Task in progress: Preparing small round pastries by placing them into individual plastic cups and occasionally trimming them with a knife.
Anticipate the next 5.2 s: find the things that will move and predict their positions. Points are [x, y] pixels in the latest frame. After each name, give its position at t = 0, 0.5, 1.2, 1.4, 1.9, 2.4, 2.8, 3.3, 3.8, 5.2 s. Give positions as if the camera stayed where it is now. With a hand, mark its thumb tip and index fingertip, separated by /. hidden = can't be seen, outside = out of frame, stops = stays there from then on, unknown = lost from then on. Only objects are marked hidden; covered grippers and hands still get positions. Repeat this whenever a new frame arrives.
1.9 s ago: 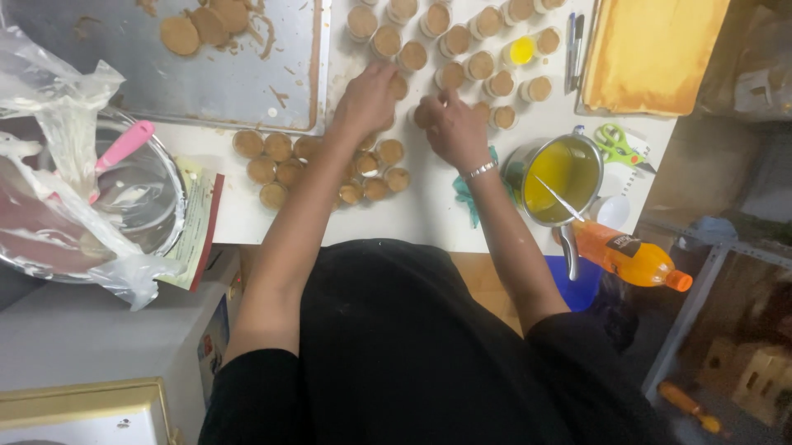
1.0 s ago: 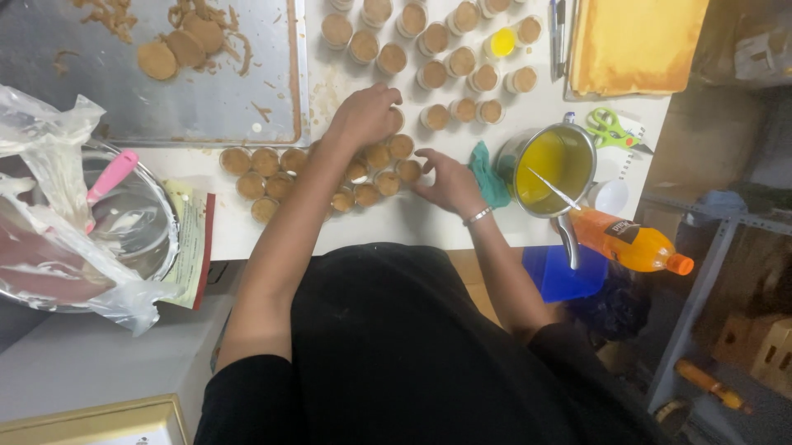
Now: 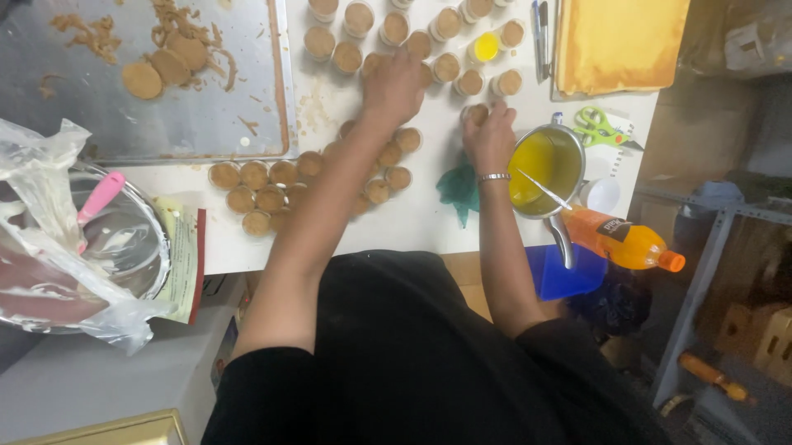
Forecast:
plastic cup with brown pastry: [476, 116] [417, 161] stops
plastic cup with brown pastry: [507, 83] [507, 83] [512, 76] [510, 80] [436, 149] stops
plastic cup with brown pastry: [469, 83] [469, 83] [454, 64] [455, 66] [451, 63] [456, 113] [453, 136] stops
plastic cup with brown pastry: [421, 75] [424, 94] [413, 101] [409, 103] [400, 109] stops
plastic cup with brown pastry: [447, 68] [449, 67] [436, 81] [433, 85] [423, 96] stops
plastic cup with brown pastry: [418, 46] [418, 46] [418, 46] [418, 46] [418, 46] [429, 56] [441, 102] [443, 111] stops
plastic cup with brown pastry: [447, 23] [447, 23] [447, 23] [447, 23] [447, 23] [447, 23] [447, 23] [447, 23] [450, 37] [440, 84]
plastic cup with brown pastry: [511, 33] [511, 33] [511, 33] [511, 33] [511, 33] [511, 33] [511, 33] [511, 33] [511, 33] [490, 26]
left hand: [418, 89]/[415, 61] [417, 102]/[427, 85] [447, 64]/[453, 59] [448, 70]/[452, 70] [378, 65]/[387, 57] [420, 56]/[430, 44] [437, 86]/[444, 84] [423, 89]/[429, 88] [402, 69]/[420, 57] [404, 58]/[416, 49]
right hand: [468, 114]/[494, 103] [438, 160]/[449, 128] [490, 96]/[522, 68] [499, 76]/[529, 66] [456, 148]/[457, 114] [449, 115]/[460, 96] [463, 143]/[464, 112] [469, 116]/[450, 91] [469, 54]/[450, 21] [484, 47]/[488, 16]

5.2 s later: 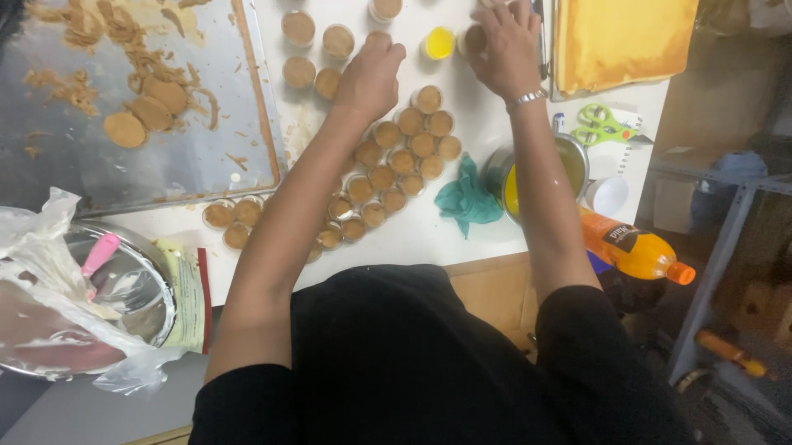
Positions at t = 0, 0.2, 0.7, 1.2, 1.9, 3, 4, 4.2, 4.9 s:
cup with yellow filling: [439, 44] [439, 44] [439, 44] [439, 44] [439, 44] [439, 44] [439, 44] [439, 44] [409, 46]
plastic cup with brown pastry: [428, 99] [428, 99] [428, 99] [428, 96] [433, 83] hidden hidden hidden hidden
plastic cup with brown pastry: [474, 42] [467, 71] [462, 57] [462, 57] [462, 57] [462, 57] hidden hidden hidden
plastic cup with brown pastry: hidden [503, 32] [502, 42] [457, 97] [474, 77] [474, 77] hidden hidden hidden
plastic cup with brown pastry: [359, 84] [359, 84] [359, 84] [359, 84] hidden hidden [358, 121] [377, 99] hidden
plastic cup with brown pastry: hidden hidden hidden hidden hidden hidden [462, 47] [452, 45] [436, 48]
left hand: [387, 75]/[399, 64] [394, 72]/[406, 59] [400, 78]/[410, 69] [411, 108]/[424, 87] outside outside [363, 137]/[351, 105] [383, 113]/[370, 77] [416, 101]/[394, 60]
right hand: [473, 51]/[473, 19] [461, 86]/[471, 54] [508, 58]/[505, 26] [467, 106]/[468, 71] outside [502, 96]/[500, 86] [466, 46]/[454, 44] [447, 48]/[437, 23] [440, 52]/[432, 24]

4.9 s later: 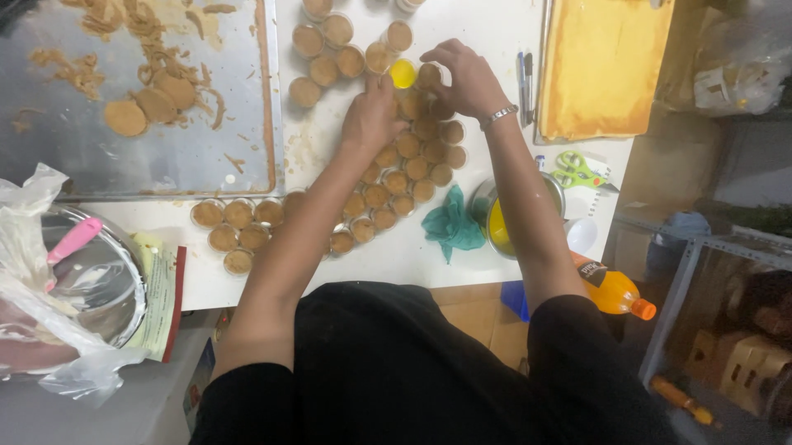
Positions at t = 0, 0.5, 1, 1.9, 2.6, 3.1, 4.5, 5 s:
cup with yellow filling: [402, 74] [399, 70] hidden hidden [418, 60] stops
plastic cup with brown pastry: [304, 91] [304, 91] [308, 90] [305, 104] [312, 172] hidden hidden hidden
plastic cup with brown pastry: [428, 77] [434, 80] [439, 79] [446, 78] stops
plastic cup with brown pastry: [350, 62] [350, 62] [350, 62] [348, 82] [336, 151] hidden hidden hidden
left hand: [404, 125]/[388, 84] [397, 124]/[387, 90] [323, 106]/[293, 75] [339, 115]/[310, 85] [310, 192]/[307, 156] [330, 61]/[292, 12] [244, 212]/[244, 185] [170, 214]/[167, 186]
right hand: [431, 82]/[426, 57] [447, 76]/[429, 64] [379, 66]/[367, 37] [357, 88]/[356, 53] [347, 148]/[334, 129] [343, 39]/[360, 8] [289, 126]/[282, 96] [272, 69]/[265, 61]

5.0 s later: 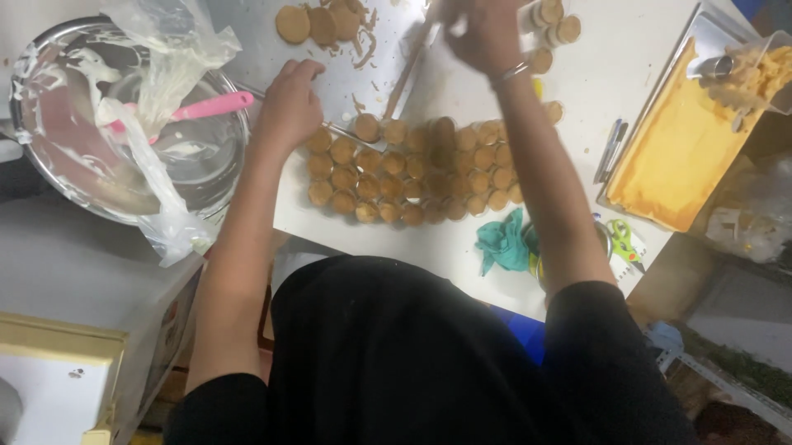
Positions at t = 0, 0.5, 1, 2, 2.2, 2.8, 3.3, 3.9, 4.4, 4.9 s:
plastic cup with brown pastry: hidden [308, 86] [310, 89] [315, 91] [319, 93] [328, 113] stops
plastic cup with brown pastry: hidden hidden [514, 4] [349, 105] stops
left hand: [308, 93]/[320, 69] [296, 97]/[294, 63] [326, 105]/[305, 55] [301, 105]/[302, 74] [305, 111]/[305, 80] [328, 190]/[328, 153] [347, 211]/[349, 177] [365, 226]/[373, 192] stops
right hand: [452, 27]/[453, 17] [363, 61]/[365, 11] [518, 2]/outside [423, 116]/[407, 90] [435, 181]/[431, 149] [412, 216]/[425, 161] [438, 211]/[454, 159] [439, 208]/[460, 159] [450, 204]/[471, 156] [447, 205]/[470, 158]

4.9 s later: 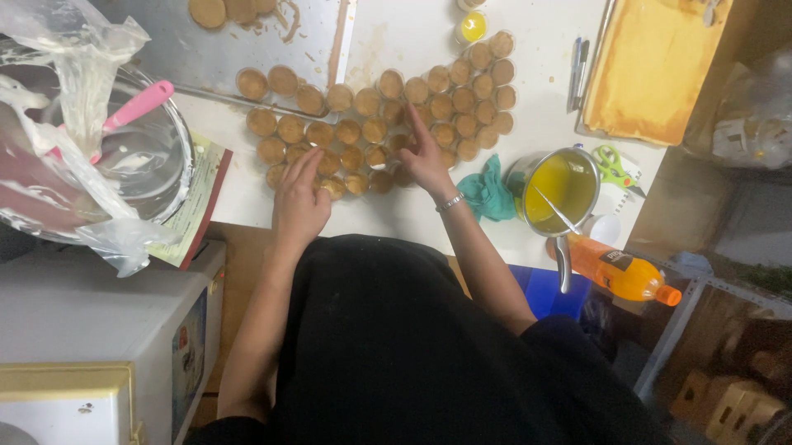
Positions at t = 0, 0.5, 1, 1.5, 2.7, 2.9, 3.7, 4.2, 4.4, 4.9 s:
left hand: [318, 189]/[318, 152] [337, 199]/[335, 158] [334, 195]/[337, 170] [335, 191]/[340, 164] [335, 192]/[341, 163] [337, 189]/[341, 160] [332, 189]/[337, 161] [331, 189]/[337, 160] [331, 189]/[337, 161] [328, 183]/[332, 151]
right hand: [400, 154]/[411, 100] [402, 156]/[412, 101] [401, 156]/[412, 102] [399, 155]/[412, 103] [400, 150]/[414, 101] [399, 150]/[413, 99] [398, 149]/[411, 98] [400, 149]/[411, 98] [403, 149]/[413, 99] outside

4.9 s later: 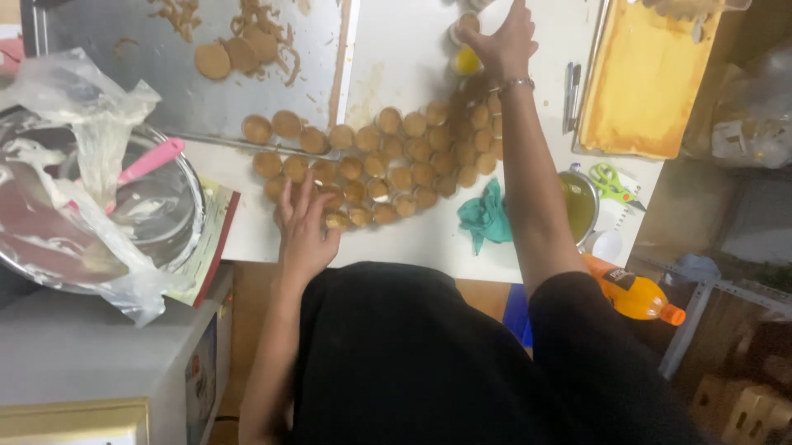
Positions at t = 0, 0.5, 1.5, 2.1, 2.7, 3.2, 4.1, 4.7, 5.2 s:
plastic cup with brown pastry: [256, 129] [256, 129] [256, 129] [256, 129] [256, 129] [263, 122] [402, 50] [397, 55] [397, 55]
left hand: [329, 228]/[332, 197] [327, 216]/[331, 183] [324, 210]/[328, 173] [313, 214]/[310, 182] [279, 251]/[258, 217] [272, 258]/[255, 238] [284, 237]/[252, 193] [283, 199]/[257, 158] [277, 193]/[253, 154]
right hand: [461, 29]/outside [463, 17]/outside outside [516, 11]/outside [356, 219]/[351, 202] [282, 126]/[248, 97] [398, 60]/[396, 32] [323, 142]/[301, 126] [346, 135]/[328, 122]

